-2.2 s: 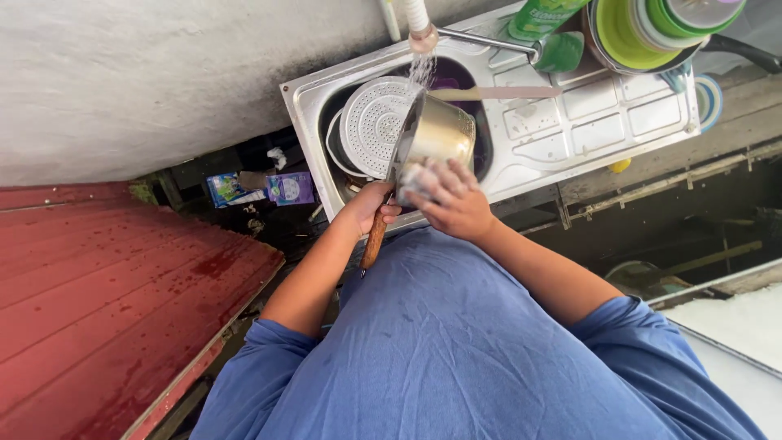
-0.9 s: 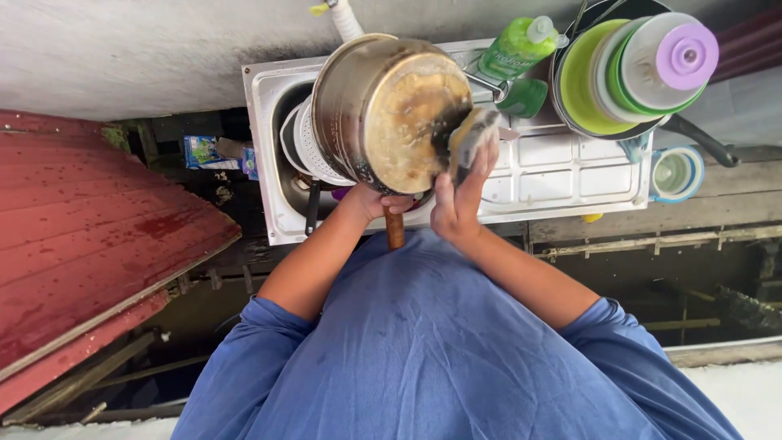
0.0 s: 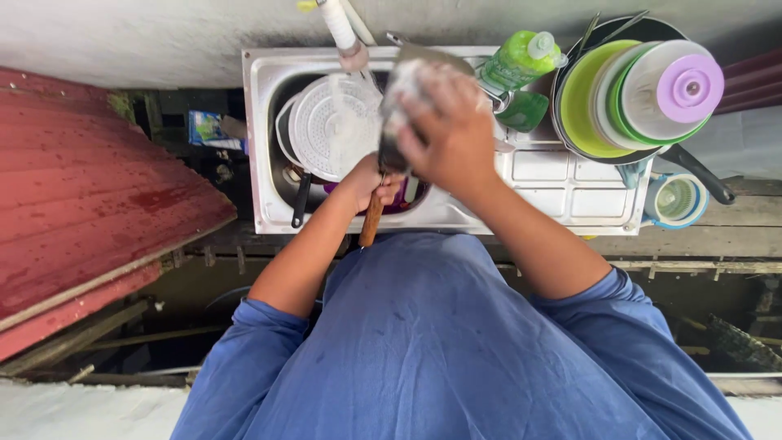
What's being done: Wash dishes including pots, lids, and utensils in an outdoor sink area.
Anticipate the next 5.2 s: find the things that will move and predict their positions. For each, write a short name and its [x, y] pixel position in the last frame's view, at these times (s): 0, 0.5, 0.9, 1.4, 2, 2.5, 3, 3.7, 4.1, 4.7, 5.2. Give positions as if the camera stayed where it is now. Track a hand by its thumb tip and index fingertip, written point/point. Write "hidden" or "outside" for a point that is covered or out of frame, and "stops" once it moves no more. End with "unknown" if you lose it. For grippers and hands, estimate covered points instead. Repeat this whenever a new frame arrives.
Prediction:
steel saucepan with wooden handle: [430, 104] [478, 155] [500, 161] [510, 186] [508, 181] [497, 182] [555, 212] [559, 197] stops
soapy sponge: [407, 95] [489, 135] [541, 161] [593, 186] [583, 154] [572, 195] [624, 235] [626, 231] [610, 209] [399, 156] [415, 98]
long knife with pale handle: [501, 145] [501, 145] [501, 145] [501, 145] [501, 145] [501, 145] [501, 145] [490, 134] [479, 142] [427, 131] [391, 158]
left hand: [393, 161]/[398, 167] [430, 169]/[437, 153] [453, 154]/[444, 137] [468, 184]/[458, 145] [468, 187]/[463, 159] [455, 190]/[447, 160] [520, 207]/[521, 176] [450, 123]/[453, 114] [452, 160]/[443, 147] [391, 192]/[386, 178] [370, 199]/[373, 186]
right hand: [401, 128]/[403, 93] [470, 119]/[448, 115] [513, 181]/[488, 163] [594, 204]/[603, 191] [595, 167]/[577, 147] [570, 201]/[571, 191] [611, 232]/[627, 228] [612, 230]/[638, 229] [606, 219]/[621, 213] [409, 183]/[409, 162] [412, 133]/[413, 118]

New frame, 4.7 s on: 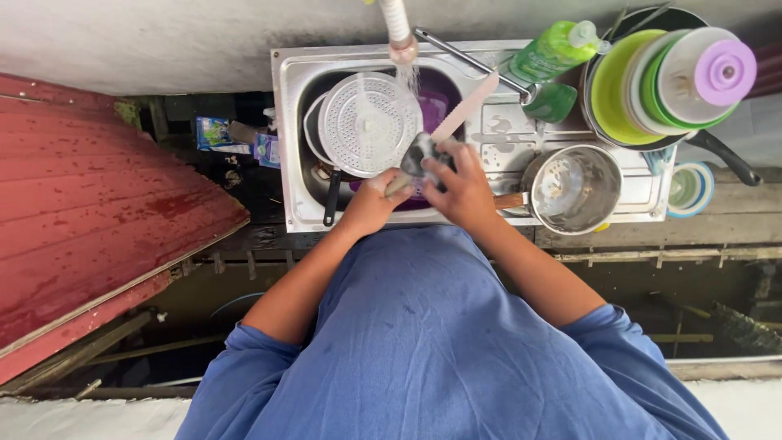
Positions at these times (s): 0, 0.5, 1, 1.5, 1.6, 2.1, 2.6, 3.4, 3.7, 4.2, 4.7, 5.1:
soapy sponge: [422, 155] [436, 96] [445, 97] [398, 159] [412, 142] [444, 104] [459, 85] [498, 119] [413, 153] [401, 161] [461, 71] [425, 108]
long knife with pale handle: [445, 130] [402, 160] [408, 150] [425, 129] [429, 129] [419, 146] [420, 146] [407, 137] [420, 123] [426, 133] [426, 144] [415, 151]
left hand: [411, 192]/[405, 178] [392, 199]/[393, 186] [391, 193]/[392, 201] [393, 192]/[394, 199] [393, 194]/[397, 195] [396, 193]/[399, 194] [396, 192]/[399, 188] [383, 181]/[380, 176] [395, 194]/[381, 179] [395, 192]/[393, 188] [388, 190]/[398, 188] [379, 178]/[391, 197]
right hand: [431, 182]/[431, 161] [433, 132]/[434, 116] [449, 122]/[453, 108] [410, 182]/[407, 167] [421, 164]/[424, 152] [442, 138]/[442, 122] [458, 114]/[461, 101] [507, 123]/[506, 114] [429, 170]/[432, 152] [413, 181]/[413, 170] [460, 105]/[469, 94] [436, 133]/[437, 118]

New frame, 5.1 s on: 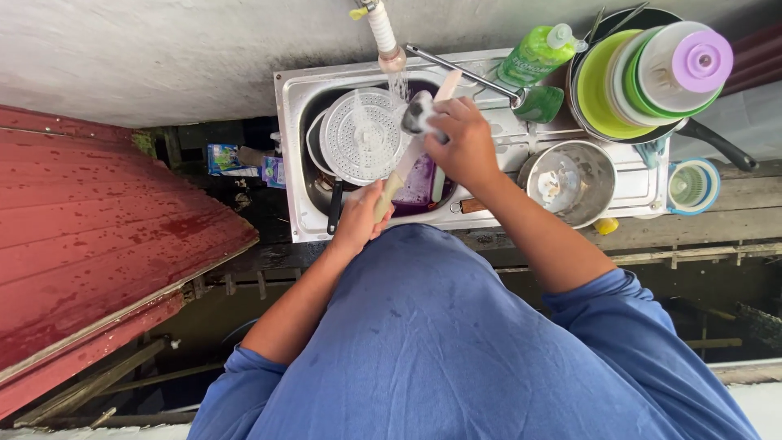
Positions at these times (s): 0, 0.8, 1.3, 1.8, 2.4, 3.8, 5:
soapy sponge: [419, 114] [368, 192] [400, 151] [379, 134] [365, 180] [400, 146] [517, 39]
long knife with pale handle: [412, 153] [380, 111] [386, 110] [359, 97] [329, 107] [399, 114] [430, 158]
left hand: [380, 185]/[393, 203] [350, 164]/[377, 165] [382, 171]/[386, 140] [379, 179]/[381, 140] [338, 164]/[360, 144] [380, 187]/[394, 188] [395, 200]/[399, 211]
right hand: [431, 136]/[431, 122] [381, 219]/[374, 201] [399, 175]/[402, 147] [389, 167]/[389, 142] [373, 201]/[373, 183] [419, 173]/[403, 138] [524, 65]/[521, 39]

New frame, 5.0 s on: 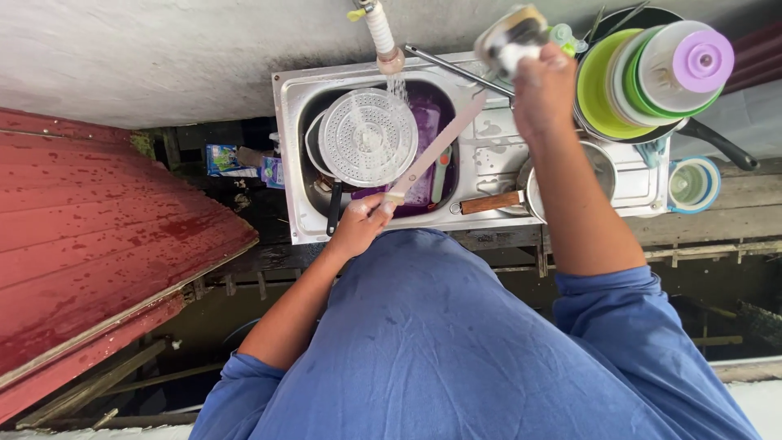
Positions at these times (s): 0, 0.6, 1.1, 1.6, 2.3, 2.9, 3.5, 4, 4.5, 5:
soapy sponge: [512, 39] [710, 147] [712, 202] [730, 204] [740, 250] [752, 231] [673, 170] [441, 115] [390, 113] [382, 133]
long knife with pale handle: [428, 159] [530, 175] [568, 197] stops
long metal spatula: [483, 82] [483, 82] [483, 82] [483, 82] [487, 96] [486, 115] [459, 143] [385, 187] [364, 195] [359, 194]
left hand: [392, 202]/[396, 213] [493, 195]/[502, 175] [549, 209]/[552, 197] [500, 159]/[490, 151] [514, 91]/[515, 85] [509, 116]/[506, 106] [480, 144]/[476, 143] [391, 191]/[384, 182] [347, 206]/[342, 200] [330, 205]/[328, 197]
right hand: [519, 65]/[516, 39] [704, 164]/[712, 144] [707, 218]/[715, 199] [749, 222]/[734, 199] [760, 274]/[762, 236] [753, 249]/[757, 205] [696, 177]/[702, 149] [450, 146]/[440, 134] [398, 139]/[395, 132] [384, 160]/[382, 142]

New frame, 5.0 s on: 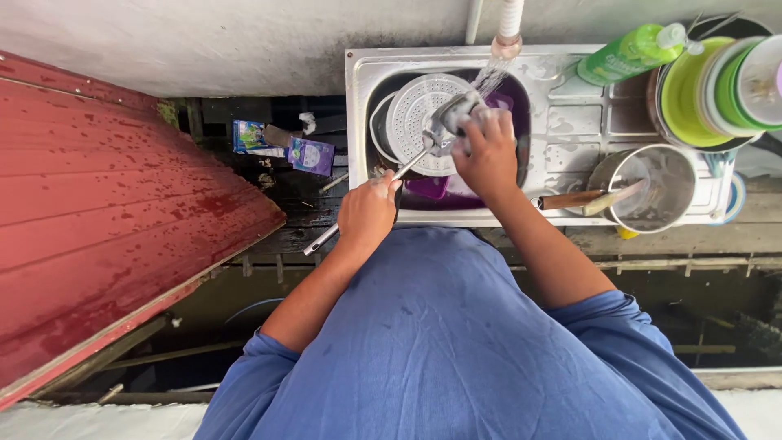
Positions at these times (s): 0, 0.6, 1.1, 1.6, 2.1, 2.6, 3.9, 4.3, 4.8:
soapy sponge: [462, 112] [430, 133] [464, 111] [457, 105] [461, 118] [415, 155] [430, 156] [471, 130] [545, 127]
long metal spatula: [398, 175] [401, 163] [408, 169] [411, 173] [415, 175] [426, 146] [419, 160] [469, 139] [448, 145]
left hand: [396, 182]/[390, 174] [395, 173]/[396, 162] [402, 173]/[392, 195] [404, 178]/[387, 200] [409, 180]/[392, 200] [407, 183]/[399, 178] [419, 170]/[412, 154] [459, 179]/[441, 141] [424, 157]/[422, 149]
right hand: [458, 142]/[461, 122] [427, 158]/[434, 140] [472, 134]/[489, 104] [465, 136]/[465, 115] [465, 153]/[466, 131] [434, 194]/[415, 157] [427, 173]/[431, 161] [456, 152]/[457, 128] [546, 147]/[542, 110]

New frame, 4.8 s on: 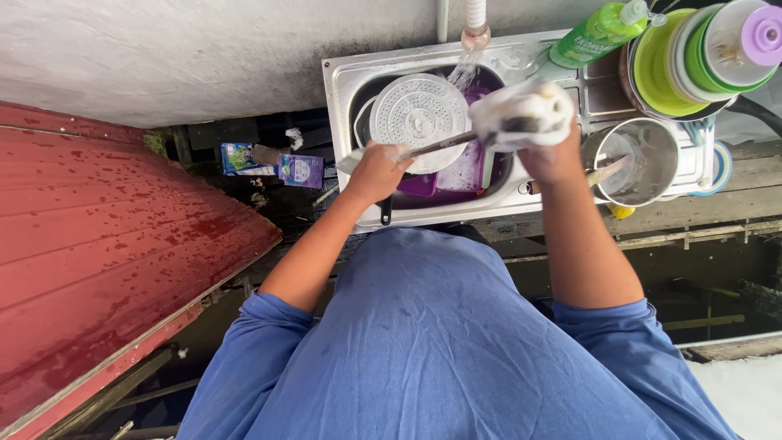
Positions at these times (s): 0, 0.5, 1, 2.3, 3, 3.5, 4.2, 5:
soapy sponge: [522, 116] [471, 157] [467, 162] [522, 116] [529, 116] stops
long knife with pale handle: [604, 172] [604, 172] [604, 172] [604, 172] [604, 172] [598, 191] [583, 212] [583, 212]
long metal spatula: [434, 147] [373, 150] [335, 150] [435, 160] [617, 211] [618, 195] [583, 186] [569, 188]
left hand: [413, 161]/[410, 154] [390, 138]/[378, 150] [423, 156]/[410, 155] [541, 184]/[530, 174] [747, 306]/[718, 279] [644, 229]/[647, 217] [584, 208]/[590, 182] [439, 178]/[439, 138]
right hand: [525, 135]/[517, 100] [459, 166]/[485, 161] [469, 175]/[479, 164] [538, 127]/[542, 100] [639, 145]/[589, 148] [627, 180]/[623, 179] [649, 202]/[634, 194] [624, 153]/[622, 146]

